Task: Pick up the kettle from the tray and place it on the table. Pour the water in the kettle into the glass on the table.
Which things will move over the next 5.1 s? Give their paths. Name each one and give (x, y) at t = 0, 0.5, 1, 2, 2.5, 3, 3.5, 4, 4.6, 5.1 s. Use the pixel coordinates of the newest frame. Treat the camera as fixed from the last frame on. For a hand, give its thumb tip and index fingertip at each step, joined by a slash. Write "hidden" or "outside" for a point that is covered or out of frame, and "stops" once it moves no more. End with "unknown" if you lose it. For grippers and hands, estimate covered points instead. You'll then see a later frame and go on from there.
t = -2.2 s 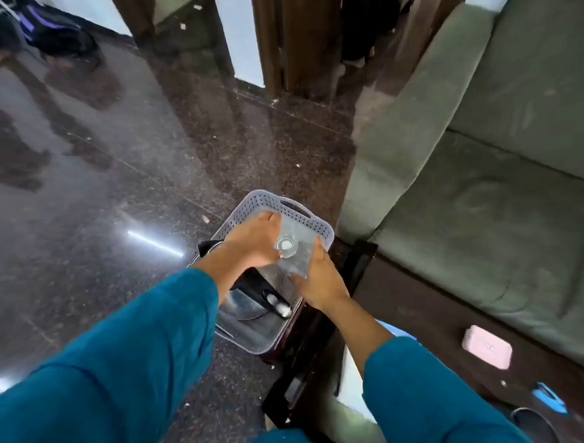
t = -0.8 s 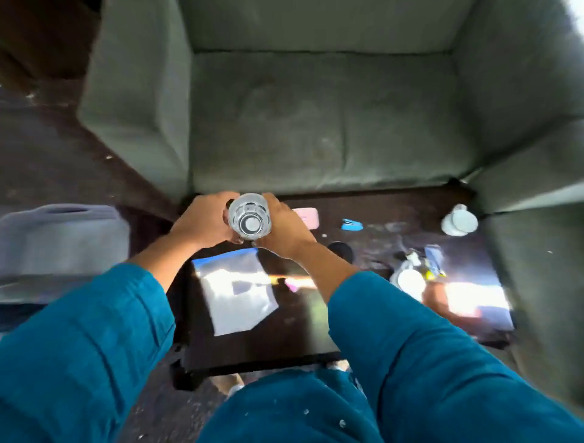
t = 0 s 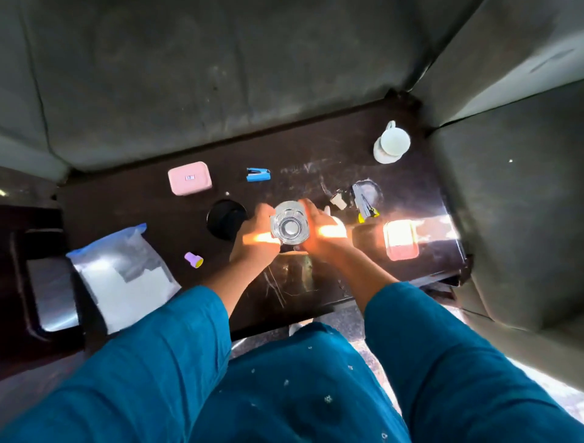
steel kettle with black lid: outside outside outside outside outside outside (323, 260) (332, 276) (333, 270) (330, 275)
left hand: (280, 234)/(273, 217) (273, 246)/(274, 239) (119, 240)/(109, 225) outside outside outside (333, 328)/(304, 208) (323, 306)/(320, 255) (340, 282)/(278, 223) (318, 265)/(268, 232)
right hand: (293, 242)/(302, 199) (298, 243)/(294, 200) (144, 215)/(140, 160) outside outside outside (360, 335)/(372, 318) (364, 337)/(368, 326) (344, 294)/(365, 286) (323, 275)/(350, 276)

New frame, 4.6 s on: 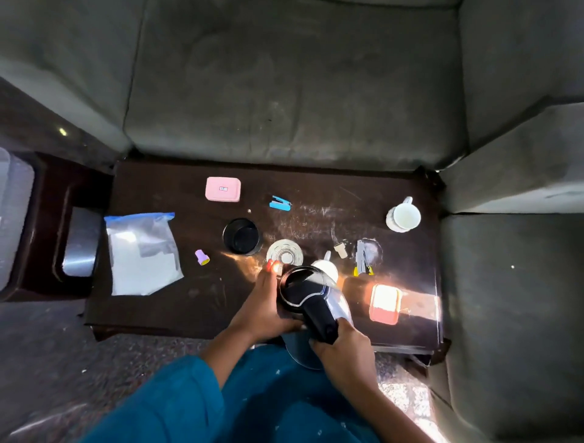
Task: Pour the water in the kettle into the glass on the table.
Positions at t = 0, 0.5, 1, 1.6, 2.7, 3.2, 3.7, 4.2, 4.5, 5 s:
steel kettle with black lid: (312, 311) (306, 312) (311, 310) (312, 299) (318, 308) (319, 313) (318, 315) (319, 317) stops
left hand: (311, 325)/(279, 256) (297, 304)/(270, 258) (273, 256)/(273, 233) (273, 269)/(276, 235) (276, 270)/(274, 236) (276, 272)/(273, 239) (278, 272)/(273, 239) (281, 273)/(273, 238) (280, 274)/(272, 239) (284, 272)/(281, 252)
right hand: (311, 336)/(331, 335) (299, 314)/(321, 323) (302, 307)/(320, 315) (293, 284)/(319, 300) (291, 286)/(316, 294) (293, 297)/(315, 304) (290, 294)/(313, 301) (292, 294)/(313, 300) (292, 295)/(314, 301) (309, 325)/(339, 338)

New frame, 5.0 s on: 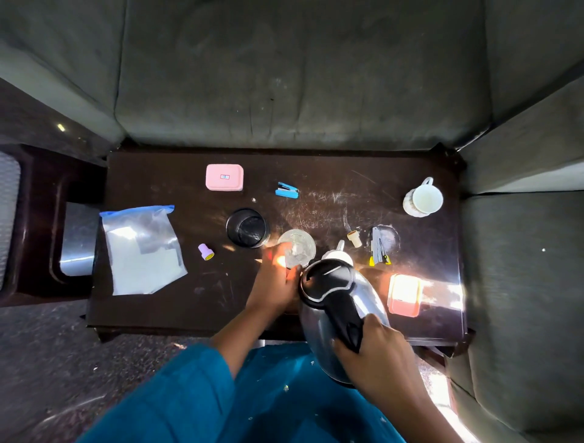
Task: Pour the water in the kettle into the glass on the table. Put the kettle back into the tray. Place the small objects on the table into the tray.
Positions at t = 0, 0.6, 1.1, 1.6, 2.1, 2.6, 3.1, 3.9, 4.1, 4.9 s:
steel kettle with black lid: (340, 315) (325, 296) (40, 251) outside outside stops
small purple stamp: (205, 251) (205, 251) (205, 251) (205, 251) (205, 251) (205, 251) (205, 251) (216, 252) (234, 267) (264, 274)
small beige stamp: (354, 238) (354, 238) (354, 238) (354, 238) (354, 238) (354, 238) (354, 238) (354, 238) (354, 238) (224, 220)
left hand: (295, 266)/(291, 244) (372, 399)/(307, 296) outside outside outside outside (77, 295)/(89, 281) (225, 263)/(219, 249) (236, 273)/(238, 267) (271, 280)/(273, 273)
right hand: (329, 327)/(363, 340) (331, 393)/(360, 367) outside outside outside outside (146, 274)/(166, 263) (265, 269)/(267, 271) (298, 258)/(300, 263) (360, 217)/(355, 216)

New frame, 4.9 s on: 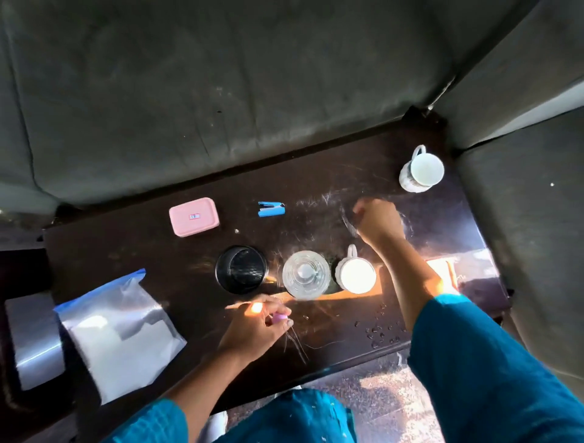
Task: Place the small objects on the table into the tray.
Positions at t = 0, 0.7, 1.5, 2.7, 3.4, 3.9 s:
small purple stamp: (279, 318) outside outside outside stops
small beige stamp: (215, 272) outside outside outside stops
left hand: (289, 321)/(289, 312) outside outside (4, 301)/outside (361, 284)/(370, 271) (367, 289)/(379, 280)
right hand: (364, 214)/(357, 214) outside outside (10, 287)/outside (408, 279)/(434, 264) (422, 276)/(427, 253)

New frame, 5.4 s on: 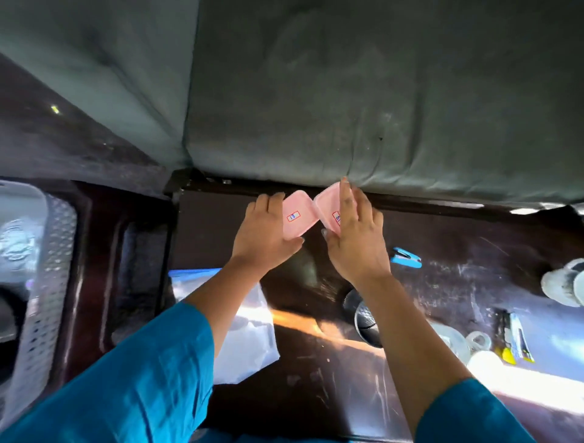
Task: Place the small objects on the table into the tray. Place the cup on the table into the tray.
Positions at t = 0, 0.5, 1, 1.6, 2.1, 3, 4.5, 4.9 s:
pink lidded box: (296, 216) outside outside outside outside hidden hidden hidden
pink lidded box: (332, 208) outside outside outside outside hidden hidden hidden
white patterned cup: (484, 364) (484, 364) (484, 364) (484, 364) (484, 364) (484, 364) (473, 347) (496, 318)
white patterned cup: (564, 285) (564, 285) (564, 285) (564, 285) (564, 285) (564, 285) (541, 305) (549, 281)
left hand: (299, 239)/(280, 196) (27, 221)/outside outside outside outside (443, 280)/(454, 256) (473, 374)/(497, 359) (497, 343)/(505, 294)
right hand: (327, 227)/(347, 179) (63, 238)/(68, 205) (3, 230)/outside (34, 230)/(27, 219) (22, 220)/(20, 210) (439, 299)/(449, 268) (532, 315)/(553, 289) (531, 295)/(579, 262)

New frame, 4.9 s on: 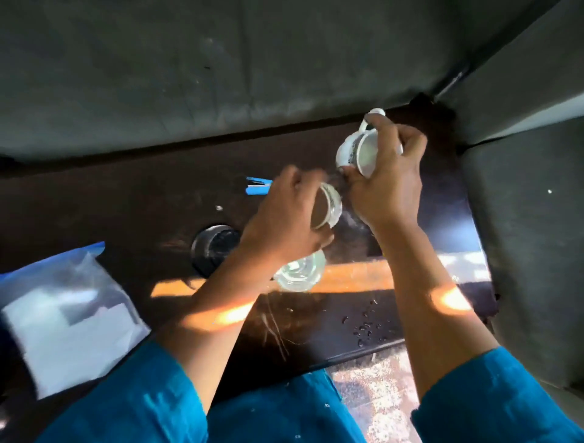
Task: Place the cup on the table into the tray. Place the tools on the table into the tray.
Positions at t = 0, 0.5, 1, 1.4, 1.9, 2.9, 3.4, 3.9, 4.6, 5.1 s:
white patterned cup: (321, 206) outside outside hidden outside hidden hidden hidden hidden outside
white patterned cup: (363, 152) outside outside outside outside hidden hidden hidden hidden outside
blue stapler: (259, 186) (259, 186) (259, 186) (259, 186) (259, 186) (259, 186) (259, 186) (253, 178) (243, 166) outside
grey and yellow stapler: (387, 238) (387, 238) (387, 238) (387, 238) (387, 238) (387, 238) (387, 238) (390, 211) (336, 191) outside
left hand: (326, 231)/(320, 178) outside outside outside outside unknown
right hand: (343, 170)/(367, 116) outside outside outside outside outside (166, 216)/(166, 186) (368, 228)/(368, 208) (337, 209)/(329, 189) outside

